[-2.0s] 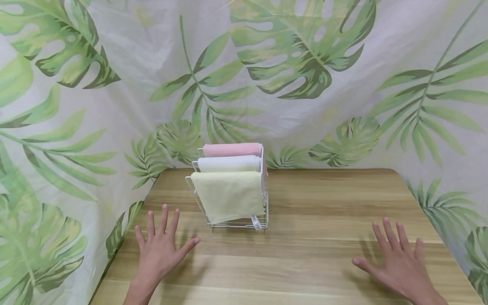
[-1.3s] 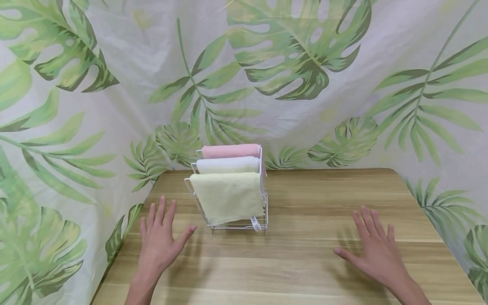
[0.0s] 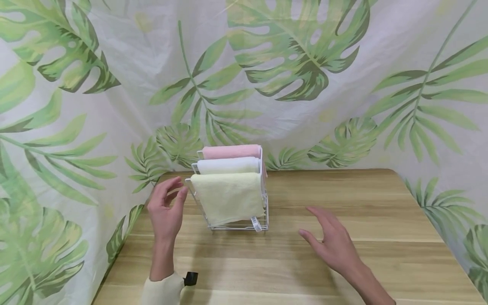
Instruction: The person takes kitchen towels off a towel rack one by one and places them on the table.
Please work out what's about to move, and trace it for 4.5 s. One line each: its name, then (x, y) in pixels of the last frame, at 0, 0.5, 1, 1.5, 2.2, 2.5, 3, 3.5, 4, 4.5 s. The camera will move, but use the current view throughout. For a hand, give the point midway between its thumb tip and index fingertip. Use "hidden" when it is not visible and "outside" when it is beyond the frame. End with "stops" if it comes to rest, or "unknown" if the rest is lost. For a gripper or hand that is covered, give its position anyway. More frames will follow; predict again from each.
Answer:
yellow towel: (230, 197) (230, 197) (230, 197) (230, 197) (229, 198) (229, 199) (230, 199) (230, 198) (227, 194) (225, 184)
right hand: (294, 218) (276, 208) (255, 188) (230, 177) (220, 180) (221, 180) (221, 180) (220, 177) (219, 171) (218, 159)

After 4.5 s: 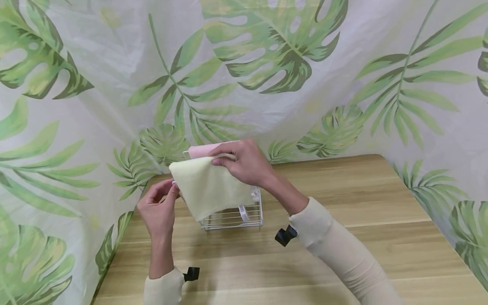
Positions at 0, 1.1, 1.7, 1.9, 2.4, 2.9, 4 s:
yellow towel: (213, 185) (209, 164) (230, 156) (245, 154) (274, 153) (299, 147) (303, 184)
right hand: (203, 159) (199, 134) (223, 122) (237, 122) (270, 120) (300, 115) (295, 158)

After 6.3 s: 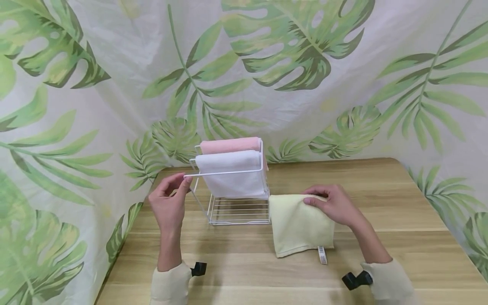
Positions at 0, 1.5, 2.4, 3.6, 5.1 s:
right hand: (293, 198) (286, 191) (277, 169) (227, 151) (219, 160)

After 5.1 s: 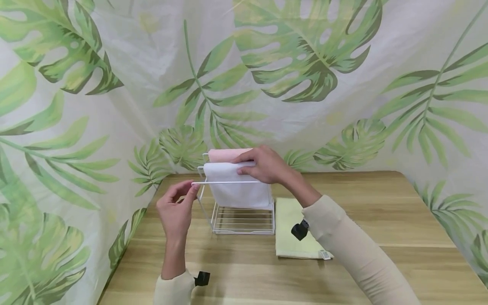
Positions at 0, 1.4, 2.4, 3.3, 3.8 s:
white towel: (238, 185) (230, 168) (226, 141) (261, 138) (288, 138)
right hand: (226, 168) (219, 145) (219, 114) (258, 110) (286, 110)

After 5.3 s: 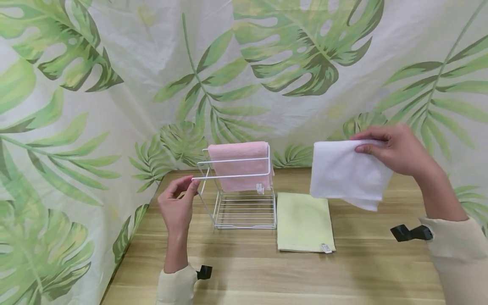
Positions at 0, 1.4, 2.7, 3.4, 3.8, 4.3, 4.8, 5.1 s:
white towel: (350, 172) (370, 227) (354, 228) (353, 221) stops
right hand: (342, 146) (367, 201) (352, 207) (345, 199) (340, 197) (338, 199) (338, 199) (338, 191)

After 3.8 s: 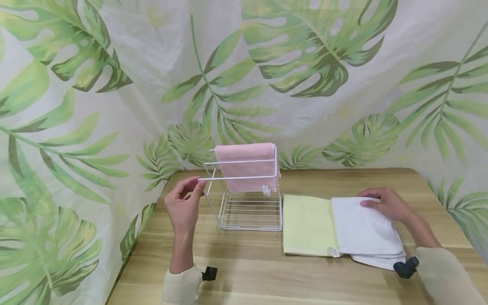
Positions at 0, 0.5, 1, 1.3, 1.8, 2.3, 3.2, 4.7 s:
right hand: (348, 200) (346, 202) (346, 202) (346, 194) (329, 178) (308, 166) (274, 146) (238, 145)

